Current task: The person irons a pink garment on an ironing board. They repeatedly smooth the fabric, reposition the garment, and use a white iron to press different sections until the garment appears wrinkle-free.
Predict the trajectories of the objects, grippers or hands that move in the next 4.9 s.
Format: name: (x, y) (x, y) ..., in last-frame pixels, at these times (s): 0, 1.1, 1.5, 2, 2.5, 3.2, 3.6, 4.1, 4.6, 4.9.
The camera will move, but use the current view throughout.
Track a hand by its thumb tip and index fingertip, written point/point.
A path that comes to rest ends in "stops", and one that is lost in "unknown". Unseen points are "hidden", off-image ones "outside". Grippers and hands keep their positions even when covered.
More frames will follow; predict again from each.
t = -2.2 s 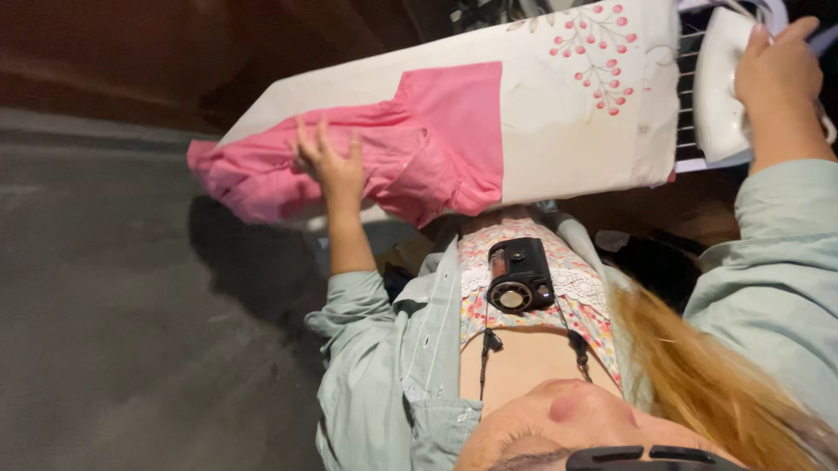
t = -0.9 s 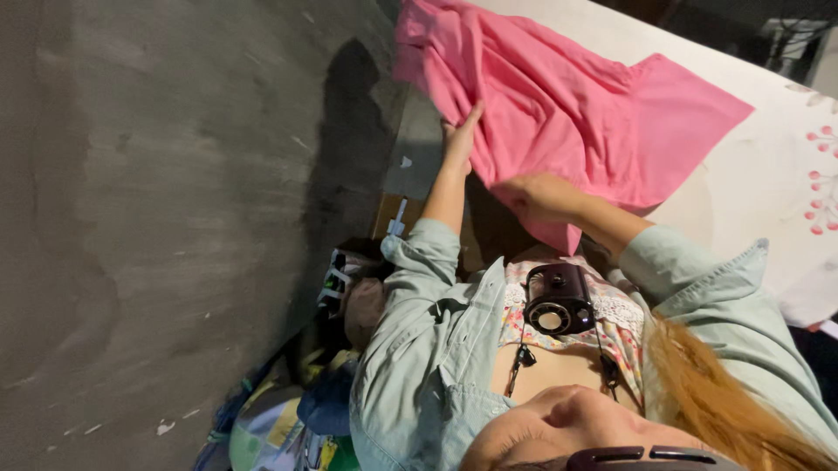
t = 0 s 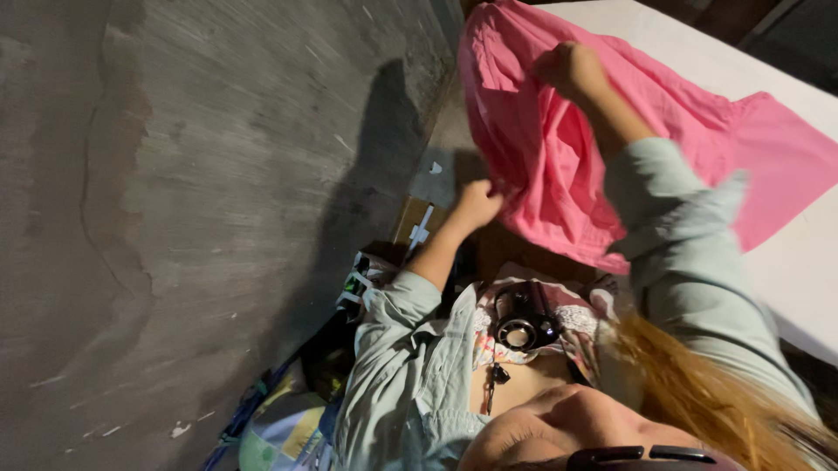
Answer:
pink garment: (615, 137) (633, 113) (626, 148) (592, 238) (397, 354) (406, 221) (410, 185) (419, 183) (448, 126) (499, 116)
left hand: (503, 188)/(492, 188) (603, 178)/(610, 169) (571, 165)/(568, 173) (402, 222)/(413, 218) (290, 345)/(285, 340) (330, 195)/(334, 199) (332, 126)/(336, 138) (366, 115)/(377, 132) (372, 64)/(376, 76) (468, 21)/(464, 38)
right hand: (535, 67)/(535, 62) (662, 203)/(660, 191) (625, 204)/(634, 189) (534, 274)/(526, 244) (415, 311)/(421, 301) (461, 179)/(457, 172) (459, 176)/(450, 165) (427, 191)/(419, 179) (517, 103)/(516, 104) (525, 156)/(563, 133)

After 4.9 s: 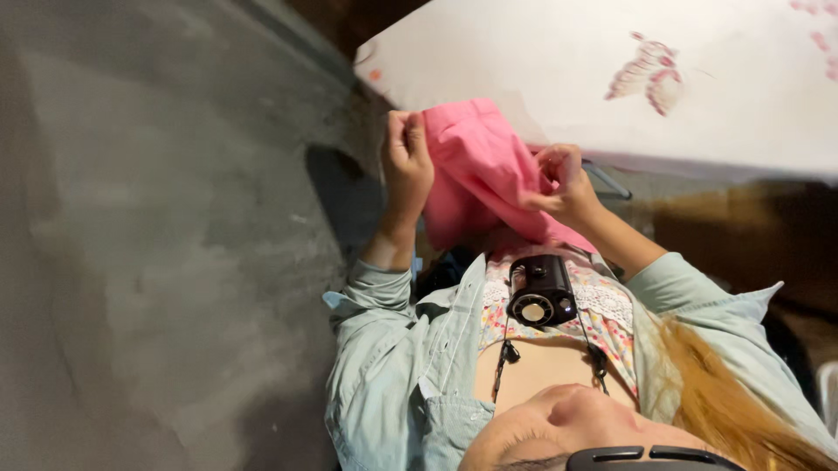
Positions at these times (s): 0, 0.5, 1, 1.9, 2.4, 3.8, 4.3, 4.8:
pink garment: (482, 177) (563, 123) (555, 120) (684, 72) (644, 104) (643, 125) (643, 115) (642, 102)
left hand: (416, 117)/(419, 129) (521, 52)/(521, 70) (508, 43)/(509, 56) outside (597, 6)/(581, 26) (577, 88)/(565, 95) (596, 48)/(587, 50) (587, 43)/(580, 34)
right hand: (521, 195)/(547, 160) (604, 165)/(617, 152) (585, 140)/(589, 129) (787, 59)/(782, 47) (719, 35)/(723, 61) (635, 97)/(630, 59) (661, 75)/(688, 30) outside

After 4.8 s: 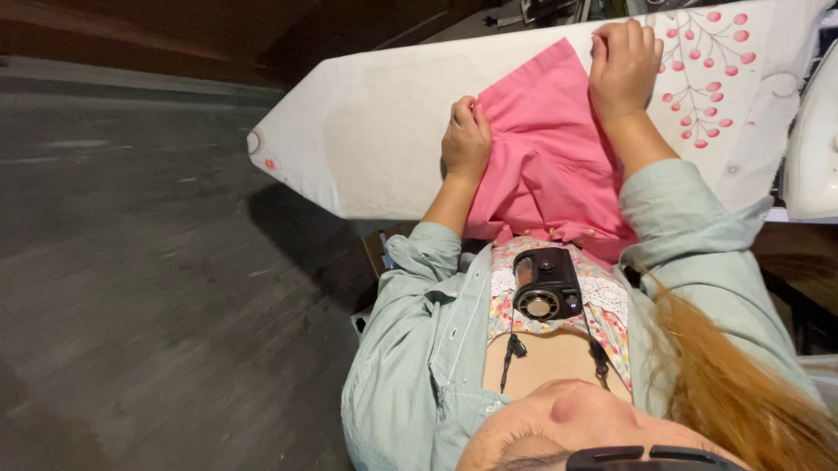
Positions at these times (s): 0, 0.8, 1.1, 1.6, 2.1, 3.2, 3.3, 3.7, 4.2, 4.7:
left hand: (483, 108)/(473, 102) (480, 116)/(482, 114) (513, 135)/(509, 123) (499, 117)/(490, 118) (483, 111)/(468, 108) (457, 108)/(447, 107) (461, 110)/(450, 109) (470, 117)/(465, 103) (480, 124)/(476, 91) (521, 98)/(525, 64)
right hand: (598, 44)/(602, 42) (543, 163)/(540, 115) (544, 161)/(546, 117) (544, 162)/(541, 114) (549, 147)/(564, 95) (593, 151)/(613, 147) (596, 161)/(618, 157) (559, 102)/(585, 86) (511, 144)/(499, 125) (522, 144)/(515, 116)

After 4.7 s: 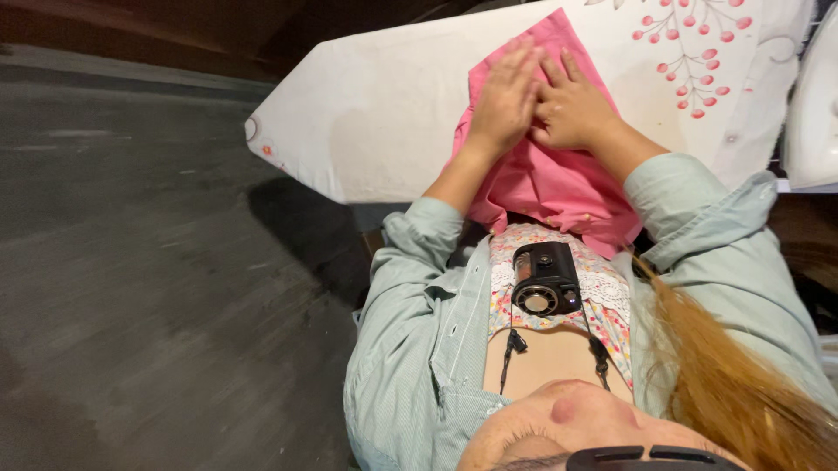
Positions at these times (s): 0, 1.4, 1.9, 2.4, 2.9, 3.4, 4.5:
white iron: (816, 115) (835, 64) (662, 85) (634, 91) (571, 100) (579, 114) (564, 98)
left hand: (530, 84)/(534, 48) (472, 102)/(454, 100) (485, 108)/(475, 110) (483, 107)/(477, 112) (476, 110)/(473, 113) (490, 94)/(479, 107) (478, 81)/(472, 92)
right hand: (532, 131)/(524, 103) (798, 58)/outside (622, 126)/(644, 93) (596, 130)/(623, 97) (531, 117)/(564, 94) (536, 127)/(572, 107) (520, 92)/(556, 73)

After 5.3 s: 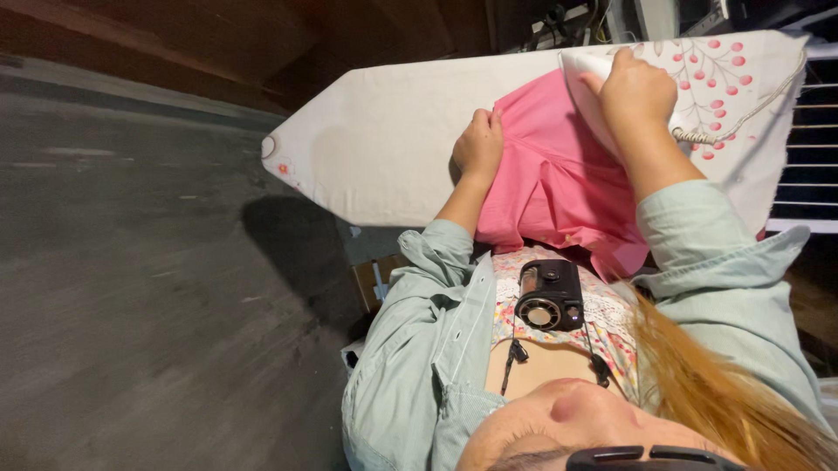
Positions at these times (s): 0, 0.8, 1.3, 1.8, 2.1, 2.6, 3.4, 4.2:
pink garment: (557, 173) (559, 177) (568, 175) (584, 178) stops
white iron: (613, 102) (593, 114) (605, 114) (642, 111) (624, 111) (636, 113) (676, 135) (628, 146)
left hand: (497, 112)/(490, 121) (509, 118)/(500, 116) (518, 134)/(503, 122) (520, 143)/(510, 129) (509, 141)/(496, 134) (495, 137)/(490, 139) (494, 136)/(489, 137) (478, 135)/(474, 136)
right hand: (580, 79)/(628, 68) (551, 109)/(589, 92) (561, 114)/(600, 95) (598, 139)/(625, 108) (583, 137)/(605, 103) (587, 134)/(613, 106) (632, 170)/(656, 142) (582, 163)/(613, 142)

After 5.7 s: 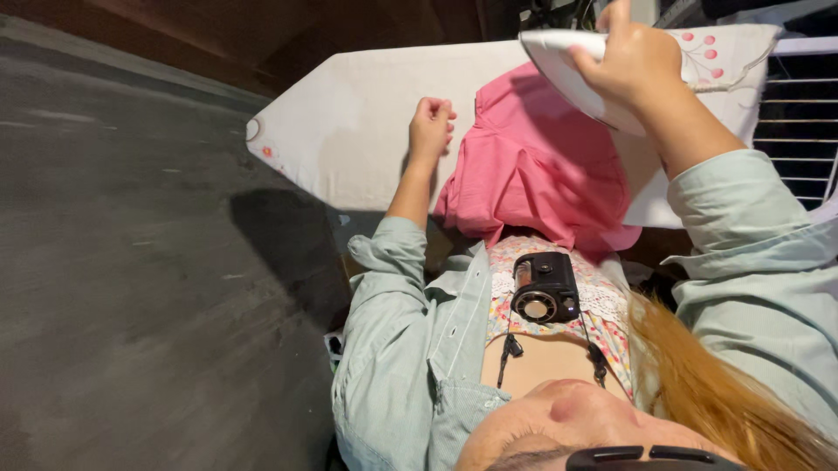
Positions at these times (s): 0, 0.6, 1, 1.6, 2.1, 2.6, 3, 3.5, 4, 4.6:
pink garment: (540, 164) (540, 164) (540, 164) (540, 164) (631, 106) (654, 80) (656, 77) (652, 88) (664, 91) (672, 113)
white iron: (596, 79) (508, 5) outside outside (456, 9) (506, 21) (517, 14) (526, 4) (537, 3) (546, 8)
left hand: (448, 103)/(447, 107) outside outside outside (480, 20)/(447, 18) (538, 32)/(510, 28) (547, 37)/(521, 31) (552, 31)/(529, 25) (557, 29)/(535, 20) (556, 34)/(538, 25)
right hand: (574, 53)/(607, 27) outside (679, 36)/(690, 2) (623, 34)/(626, 26) (606, 51)/(609, 45) (599, 54)/(613, 39) (596, 50)/(611, 38) (591, 49)/(605, 41) (665, 86)/(685, 97) (679, 117)/(688, 130)

